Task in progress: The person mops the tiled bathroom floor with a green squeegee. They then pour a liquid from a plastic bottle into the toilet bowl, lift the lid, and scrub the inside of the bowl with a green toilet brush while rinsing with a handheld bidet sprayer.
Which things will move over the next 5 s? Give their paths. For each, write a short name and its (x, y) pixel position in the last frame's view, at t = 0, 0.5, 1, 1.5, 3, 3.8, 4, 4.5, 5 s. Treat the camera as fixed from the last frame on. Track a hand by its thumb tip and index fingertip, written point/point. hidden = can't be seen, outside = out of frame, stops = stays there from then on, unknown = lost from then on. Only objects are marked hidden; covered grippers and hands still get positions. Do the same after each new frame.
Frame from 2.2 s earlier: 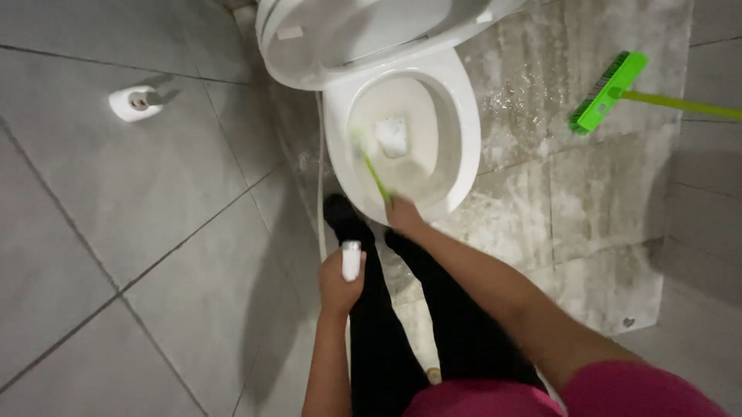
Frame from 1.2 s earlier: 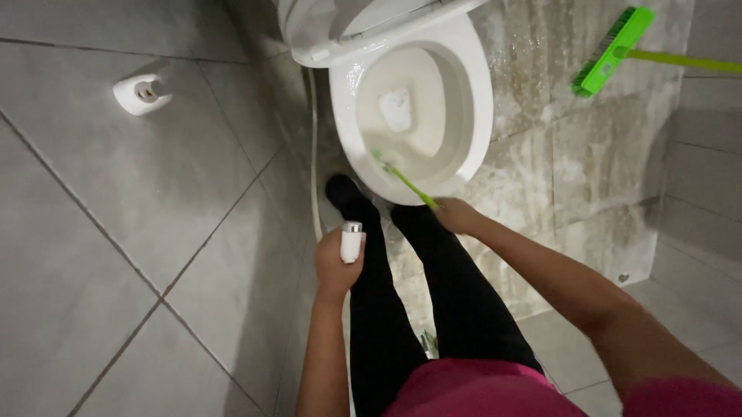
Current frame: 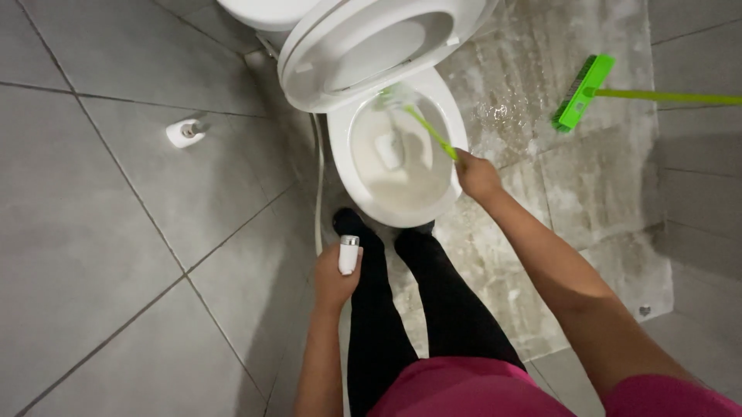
green toilet brush: (425, 124) (415, 126) (456, 103) (458, 107) (470, 184) (472, 198) (453, 234) (462, 224) (467, 216)
white handheld bidet sprayer: (348, 256) (362, 237) (382, 230) (402, 226) (376, 277) (375, 282) (371, 283) (368, 279) (352, 269)
left hand: (360, 251)/(349, 255) (376, 232)/(365, 238) (397, 224)/(386, 229) (416, 221)/(406, 223) (389, 277)/(377, 274) (389, 280)/(379, 276) (385, 280)/(376, 275) (383, 276)/(371, 271) (367, 266)/(355, 261)
right hand: (450, 166)/(445, 151) (445, 155)/(440, 143) (475, 146)/(475, 134) (483, 154)/(480, 140) (488, 226)/(491, 211) (487, 245)/(490, 231) (475, 275)/(479, 258) (481, 265)/(486, 251) (485, 259)/(487, 246)

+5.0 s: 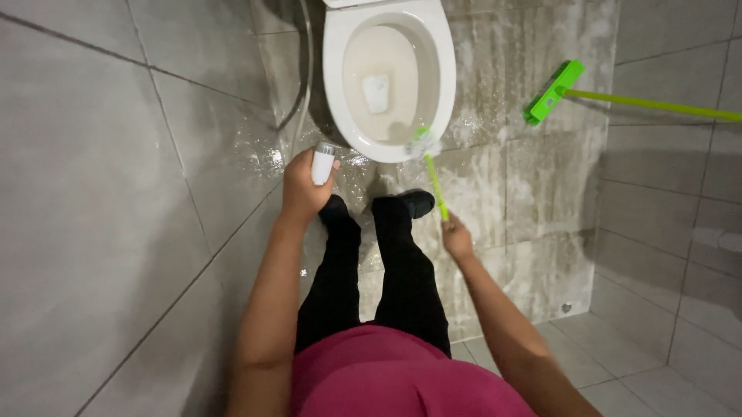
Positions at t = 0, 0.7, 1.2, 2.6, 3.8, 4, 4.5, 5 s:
green toilet brush: (434, 176) (375, 161) (383, 45) (371, 45) (441, 63) (444, 72) (424, 64) (377, 136)
white handheld bidet sprayer: (322, 164) (304, 176) (335, 155) (357, 139) (369, 149) (371, 145) (354, 160) (342, 159)
left hand: (338, 163)/(327, 158) (317, 166)/(303, 161) (348, 147)/(337, 148) (371, 134)/(361, 134) (385, 144)/(375, 142) (387, 137)/(377, 136) (369, 152)/(359, 155) (355, 154)/(343, 153)
right hand: (443, 220)/(447, 209) (409, 188)/(407, 173) (416, 87)/(413, 75) (419, 81)/(415, 70) (465, 105)/(466, 94) (469, 115)/(471, 104) (444, 93)/(441, 96) (395, 155)/(395, 150)

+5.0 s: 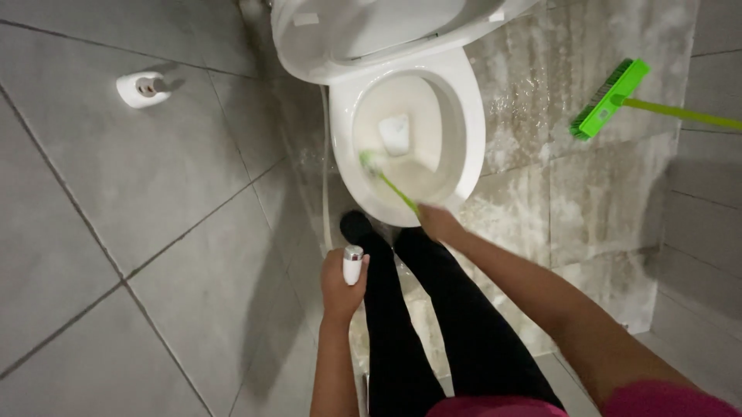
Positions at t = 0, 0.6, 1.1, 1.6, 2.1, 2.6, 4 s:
green toilet brush: (394, 189) (430, 187) (412, 145) (377, 189) (376, 193) (374, 196) (385, 173)
left hand: (365, 259)/(352, 256) (354, 257)/(343, 258) (354, 263)/(341, 266) (355, 261)/(342, 261) (362, 265)/(349, 264) (364, 264)/(350, 265) (364, 267)/(351, 255)
right hand: (414, 210)/(414, 202) (458, 212)/(455, 203) (426, 163)/(421, 165) (400, 218)/(399, 209) (399, 222)/(400, 212) (402, 223)/(399, 212) (412, 194)/(413, 188)

